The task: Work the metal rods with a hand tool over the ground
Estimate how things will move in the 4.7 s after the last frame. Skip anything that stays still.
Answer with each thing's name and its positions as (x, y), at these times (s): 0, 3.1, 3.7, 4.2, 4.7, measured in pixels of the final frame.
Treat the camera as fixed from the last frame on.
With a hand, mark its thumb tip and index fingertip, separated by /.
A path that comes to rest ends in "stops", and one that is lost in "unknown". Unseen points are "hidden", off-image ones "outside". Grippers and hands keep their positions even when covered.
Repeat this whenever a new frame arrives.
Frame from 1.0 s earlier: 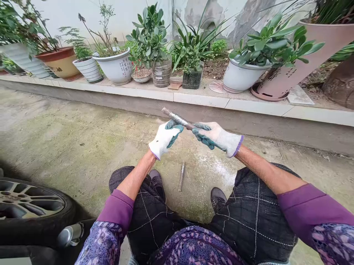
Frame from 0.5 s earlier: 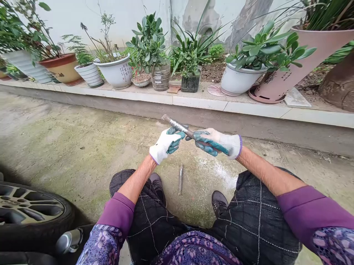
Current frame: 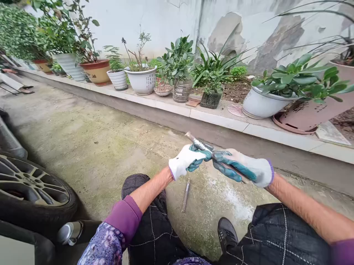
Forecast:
rod wound with shiny wire: (213, 155) (207, 146) (216, 144) (215, 150) (215, 163)
short brownish metal rod: (186, 196) hidden (184, 186) (186, 188) (187, 186)
left hand: (213, 153)/(208, 153) (212, 144)/(209, 149) (210, 152)/(214, 154) (203, 156)/(206, 159) (208, 166)/(209, 168)
right hand: (211, 157)/(216, 165) (215, 153)/(214, 150) (217, 146)/(217, 145) (214, 153)/(212, 157) (218, 169)/(221, 170)

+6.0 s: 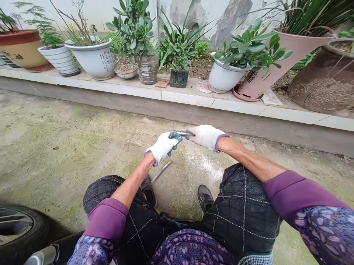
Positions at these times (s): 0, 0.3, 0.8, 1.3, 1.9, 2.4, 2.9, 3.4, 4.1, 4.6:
rod wound with shiny wire: (187, 134) (178, 124) (185, 142) (190, 157) (190, 129) (189, 133) (189, 139) (190, 126) (188, 128) (162, 133)
short brownish metal rod: (161, 172) (156, 173) (160, 176) (163, 179) (161, 171) (160, 172) (160, 173) (166, 163) (168, 166) (168, 165)
left hand: (181, 143)/(182, 142) (172, 134)/(174, 133) (183, 150)/(184, 151) (179, 157)/(179, 159) (184, 142)/(184, 143) unknown
right hand: (187, 140)/(188, 139) (178, 128)/(181, 131) unknown

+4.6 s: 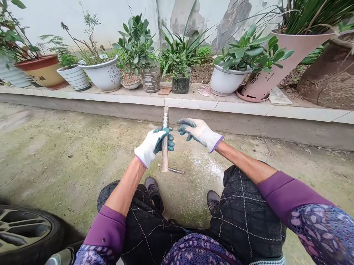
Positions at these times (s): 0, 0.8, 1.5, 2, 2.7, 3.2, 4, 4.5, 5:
rod wound with shiny wire: (165, 139) (158, 141) (167, 147) (170, 143) (163, 146) (168, 158) (161, 153) (176, 166) (161, 154)
left hand: (171, 132)/(172, 131) (164, 144)/(163, 143) (175, 152)/(173, 152) (179, 145)/(178, 144) (170, 143)/(172, 145) (175, 157)/(173, 157) (165, 156)/(165, 158) (176, 172)/(176, 172) (164, 157)/(165, 157)
right hand: (180, 130)/(175, 126) (177, 146)/(175, 151) (181, 146)/(179, 149) (179, 150)/(179, 152) (186, 154)/(183, 156) (190, 148)/(185, 150) (177, 157)/(177, 160) (188, 155)/(187, 158) (174, 164)/(175, 167)

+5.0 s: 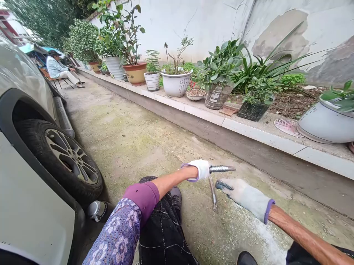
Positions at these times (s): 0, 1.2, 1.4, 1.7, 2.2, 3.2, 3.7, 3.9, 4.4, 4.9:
rod wound with shiny wire: (207, 169) (207, 180) (210, 177) (216, 170) (213, 163) (216, 168) (225, 177) (222, 170) (214, 175) (219, 167)
short brownish metal rod: (213, 194) (210, 198) (212, 197) (217, 196) (224, 199) (222, 205) (222, 206) (222, 206) (222, 204) (230, 201)
left hand: (209, 173)/(209, 174) (206, 183)/(208, 184) unknown
right hand: (221, 187)/(219, 191) (228, 185)/(223, 188) (230, 181)/(225, 184) (233, 180)/(229, 182) (230, 180)/(223, 181) (231, 185)/(225, 177) unknown

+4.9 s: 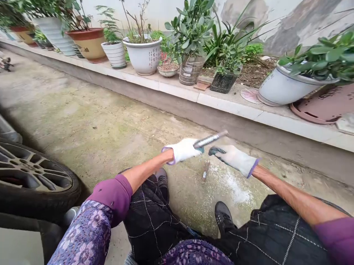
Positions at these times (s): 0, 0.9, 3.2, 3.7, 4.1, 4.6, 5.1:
rod wound with shiny wire: (195, 145) (210, 145) (206, 146) (207, 159) (204, 156) (202, 151) (215, 166)
short brownish metal rod: (206, 172) (216, 176) (208, 180) (229, 177) (213, 174) (204, 182) (236, 198)
left hand: (202, 154)/(201, 154) (215, 152)/(215, 152) (218, 152)/(213, 151) (208, 162)/(209, 159) unknown
right hand: (213, 152)/(209, 157) (229, 162)/(223, 164) (221, 157)/(218, 161) (238, 156)/(233, 158) (227, 157)/(227, 161) (223, 166)/(220, 170) (231, 161)/(228, 164)

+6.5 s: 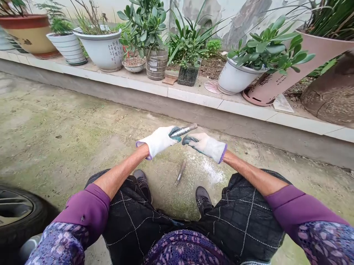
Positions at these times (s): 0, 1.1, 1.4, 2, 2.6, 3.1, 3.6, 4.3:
rod wound with shiny wire: (169, 135) (172, 137) (167, 142) (169, 138) (168, 147) (167, 138) (171, 147) (170, 139)
short brownish metal rod: (181, 172) (187, 168) (186, 169) (185, 171) (188, 172) (186, 172) (189, 175) (188, 176)
left hand: (179, 139)/(179, 135) (183, 142)/(184, 136) (177, 144)/(179, 138) (180, 143)/(181, 138) (177, 151)/(177, 149) (182, 139)/(180, 139) (185, 152)/(185, 149) (183, 140)/(186, 130)
right hand: (188, 142)/(184, 146) (192, 140)/(189, 144) (193, 144)/(192, 147) (189, 140)/(186, 142) (192, 146)/(190, 148) (190, 141)/(185, 144) (198, 141)/(195, 144) (191, 144)/(188, 147)

